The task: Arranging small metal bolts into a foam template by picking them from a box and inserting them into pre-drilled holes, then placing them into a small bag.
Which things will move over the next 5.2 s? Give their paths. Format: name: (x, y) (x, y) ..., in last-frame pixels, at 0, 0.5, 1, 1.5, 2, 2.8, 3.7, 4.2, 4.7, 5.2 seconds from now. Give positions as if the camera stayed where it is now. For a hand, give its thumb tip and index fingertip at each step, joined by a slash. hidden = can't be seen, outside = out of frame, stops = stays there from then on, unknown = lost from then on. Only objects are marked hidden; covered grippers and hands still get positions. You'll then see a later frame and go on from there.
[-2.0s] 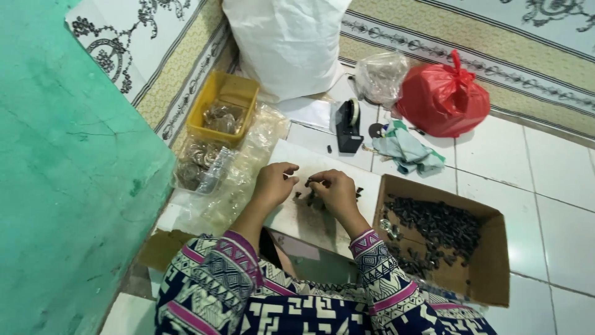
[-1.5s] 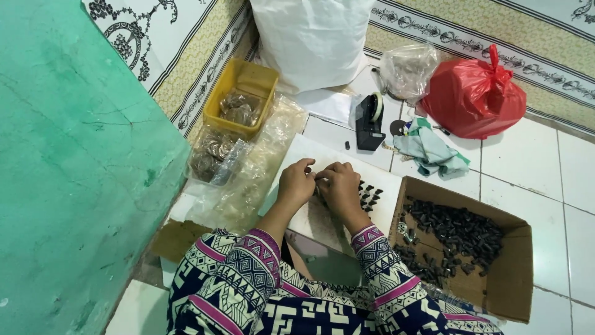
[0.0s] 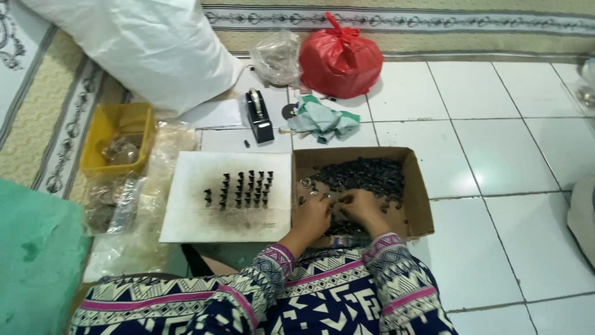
small black bolt: hidden hidden hidden (327, 200) (313, 215) (282, 237) (278, 232) (281, 240) stops
left hand: (327, 211)/(329, 206) (320, 207)/(322, 204) (321, 209)/(325, 208) (333, 219)/(326, 203) (317, 221)/(312, 211) (282, 247)/(278, 233) (277, 242)/(271, 226) (279, 247)/(274, 231) (282, 250)/(280, 236) (280, 253)/(278, 237)
right hand: (343, 207)/(342, 201) (331, 201)/(330, 200) (337, 201)/(338, 205) (330, 204)/(332, 196) (315, 218)/(316, 199) (285, 239)/(286, 236) (282, 235)/(283, 231) (284, 243)/(283, 239) stops

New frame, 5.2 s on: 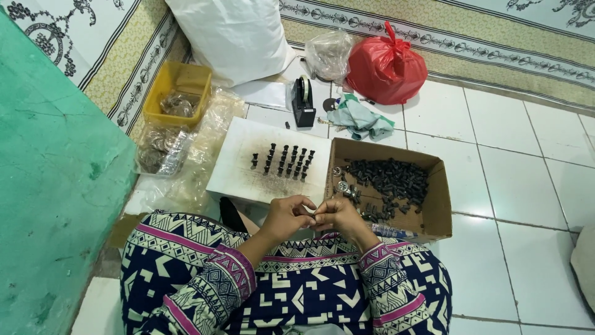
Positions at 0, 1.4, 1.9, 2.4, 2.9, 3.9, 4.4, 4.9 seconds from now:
small black bolt: (312, 215) (250, 142) (253, 149) stops
small black bolt: hidden hidden hidden hidden hidden (332, 184) (297, 186) (294, 181)
left hand: (312, 223)/(313, 208) (246, 140)/(247, 130) (248, 130)/(251, 119) (336, 189)/(344, 184) (357, 207)/(356, 200) (326, 196)/(333, 179) (291, 188)/(291, 181) (293, 183)/(292, 178)
right hand: (314, 219)/(315, 215) (258, 142)/(253, 141) (315, 155)/(315, 149) (377, 203)/(377, 198) (369, 198)/(368, 201) (335, 193)/(333, 183) (300, 188)/(302, 182) (296, 184)/(299, 182)

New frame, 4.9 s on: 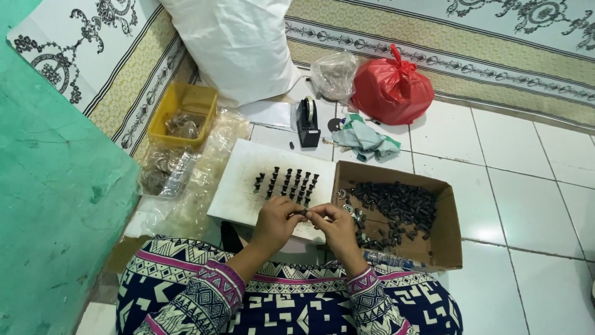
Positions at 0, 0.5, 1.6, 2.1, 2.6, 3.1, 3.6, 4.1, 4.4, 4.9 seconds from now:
small black bolt: (304, 212) (306, 211) (310, 231) (299, 198) (264, 161) (261, 161) (264, 165) (267, 170) stops
left hand: (303, 215)/(302, 210) (306, 220)/(304, 209) (306, 236)/(307, 231) (293, 203)/(294, 198) (255, 161)/(256, 150) (257, 162)/(257, 150) (269, 164)/(273, 151) (353, 222)/(356, 220) (348, 226)/(350, 222) (352, 222)/(354, 217)
right hand: (306, 216)/(309, 212) (310, 212)/(310, 210) (313, 235)/(312, 231) (299, 201)/(299, 200) (270, 162)/(270, 160) (271, 164)/(266, 161) (363, 192)/(361, 183) (360, 229)/(365, 228) (364, 219)/(365, 222) (365, 214)/(362, 214)

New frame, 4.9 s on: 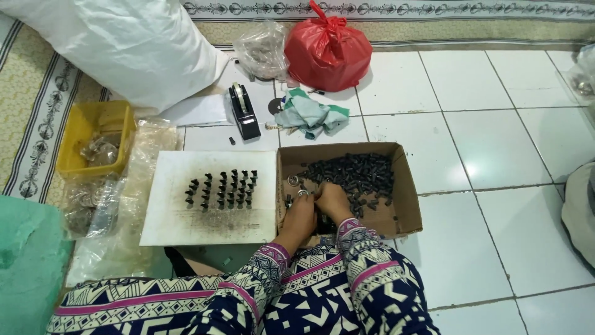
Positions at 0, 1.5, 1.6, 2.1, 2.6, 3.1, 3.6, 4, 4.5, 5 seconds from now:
small black bolt: hidden hidden hidden hidden (283, 204) (258, 221) (253, 208) (253, 207) (253, 216) (253, 210)
left hand: (309, 209)/(311, 203) (305, 215)/(303, 209) (303, 210)/(303, 205) (301, 203)/(302, 202) (281, 212)/(283, 204) (252, 229)/(250, 225) (249, 217)/(251, 210) stops
right hand: (321, 198)/(320, 197) (327, 198)/(328, 192) (323, 199)/(324, 194) (316, 192)/(314, 190) (286, 209)/(291, 201) (262, 221)/(264, 221) (260, 208)/(261, 202) (256, 207)/(256, 206) (254, 216)/(255, 214) (255, 214)/(254, 209)

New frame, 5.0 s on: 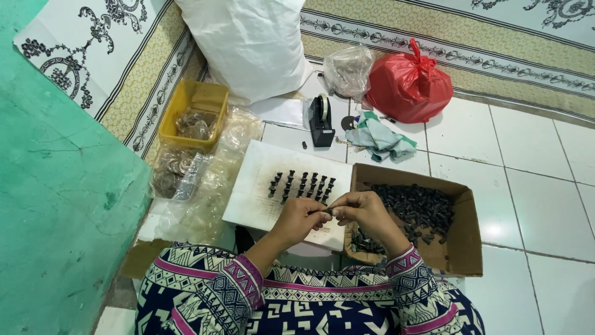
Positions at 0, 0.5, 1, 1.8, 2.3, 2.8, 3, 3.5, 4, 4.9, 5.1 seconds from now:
small black bolt: (328, 209) (321, 193) (286, 164) (274, 169) stops
left hand: (327, 215)/(329, 211) (316, 195)/(318, 189) (277, 173)/(274, 164) (277, 174)/(274, 167) (366, 224)/(365, 218) (365, 228)/(369, 218) (368, 230)/(370, 222) (370, 221)/(367, 222) (357, 227)/(356, 218) (205, 180)/(201, 182) (211, 180)/(203, 181)
right hand: (334, 213)/(331, 208) (323, 196)/(323, 190) (288, 162)/(289, 159) (314, 169)/(312, 164) (405, 236)/(403, 230) (382, 209)/(385, 205) (389, 207)/(389, 204) (374, 216)/(376, 210) (387, 216)/(388, 208) (209, 186)/(211, 170) (213, 186)/(215, 185)

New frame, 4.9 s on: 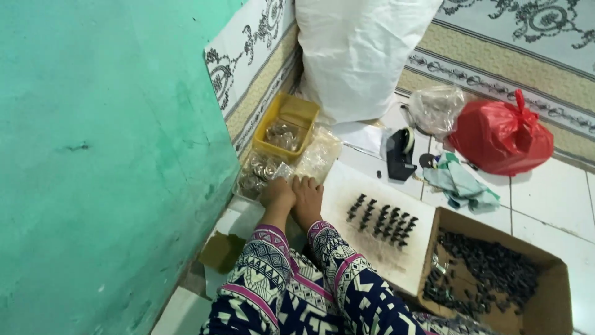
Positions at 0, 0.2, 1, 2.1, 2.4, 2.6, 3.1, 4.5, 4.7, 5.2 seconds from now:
small clear plastic bag: (302, 181) (296, 182) (319, 173) (354, 208) (358, 199) (357, 192) (375, 182) (377, 235) (375, 233) (366, 226)
left hand: (290, 188)/(283, 189) (292, 188)/(281, 187) (288, 180)/(286, 178) (342, 210)/(345, 209) (342, 219)/(355, 210) (349, 218)/(353, 207) (355, 202)/(355, 197) (376, 253)/(385, 229) (383, 249)/(382, 244) (347, 226)/(358, 226)
right hand: (292, 194)/(296, 180) (294, 195)/(294, 194) (336, 176)/(346, 176) (352, 214)/(360, 207) (350, 217)/(351, 213) (357, 216)/(355, 215) (386, 213)/(389, 221) (384, 238)/(397, 206) (376, 233)/(393, 206) (366, 234)/(372, 214)

